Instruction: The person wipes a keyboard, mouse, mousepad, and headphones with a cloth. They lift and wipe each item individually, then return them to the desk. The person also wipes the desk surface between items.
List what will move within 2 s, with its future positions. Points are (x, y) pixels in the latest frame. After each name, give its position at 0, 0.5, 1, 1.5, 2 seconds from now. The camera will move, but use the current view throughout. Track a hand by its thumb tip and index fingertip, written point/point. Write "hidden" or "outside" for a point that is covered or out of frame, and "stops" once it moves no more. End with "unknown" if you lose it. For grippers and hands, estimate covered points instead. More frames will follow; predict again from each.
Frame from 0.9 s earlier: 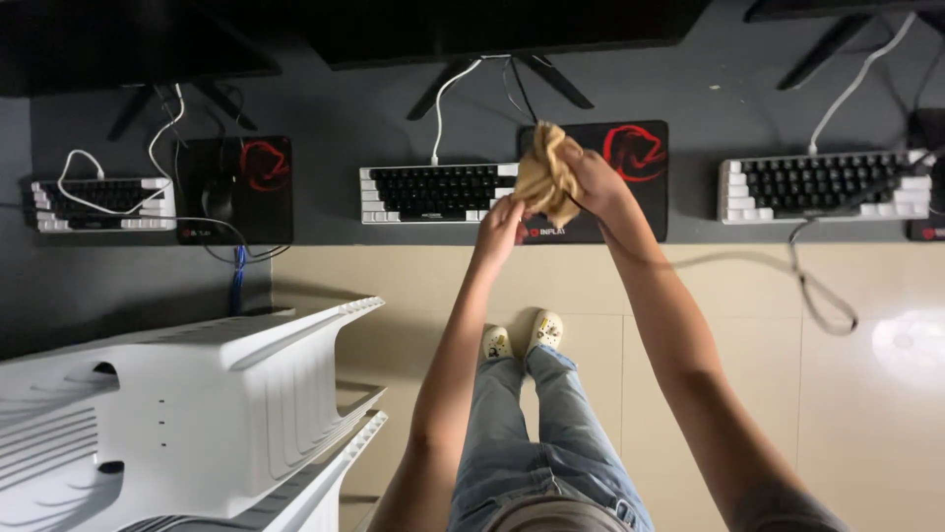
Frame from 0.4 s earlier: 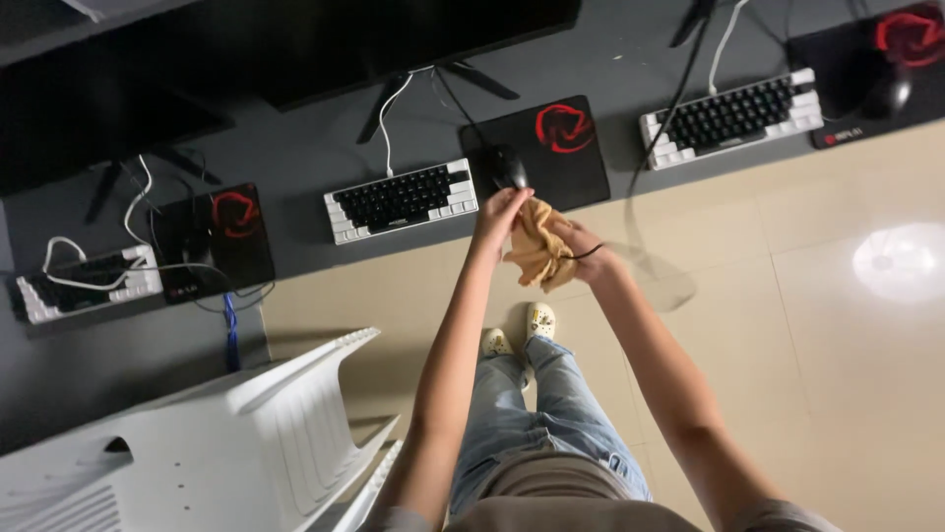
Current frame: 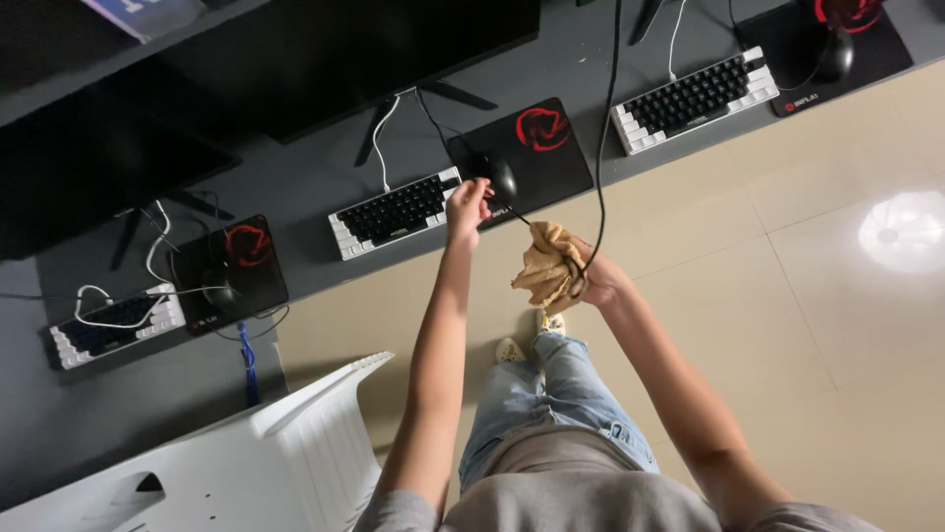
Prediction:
tan cleaning cloth: (551, 267) (550, 248) (536, 247) (540, 201) (580, 172)
black headphone cable: (594, 248) (572, 243) (551, 199) (565, 161) (607, 164)
left hand: (483, 180)/(490, 185) (527, 238)/(541, 209) (510, 227)/(505, 223) (496, 247)/(491, 244) (528, 231)/(521, 227)
right hand: (558, 234)/(537, 236) (571, 214)/(548, 211) (552, 239)/(540, 215) (553, 188)/(572, 163) (587, 171)/(616, 129)

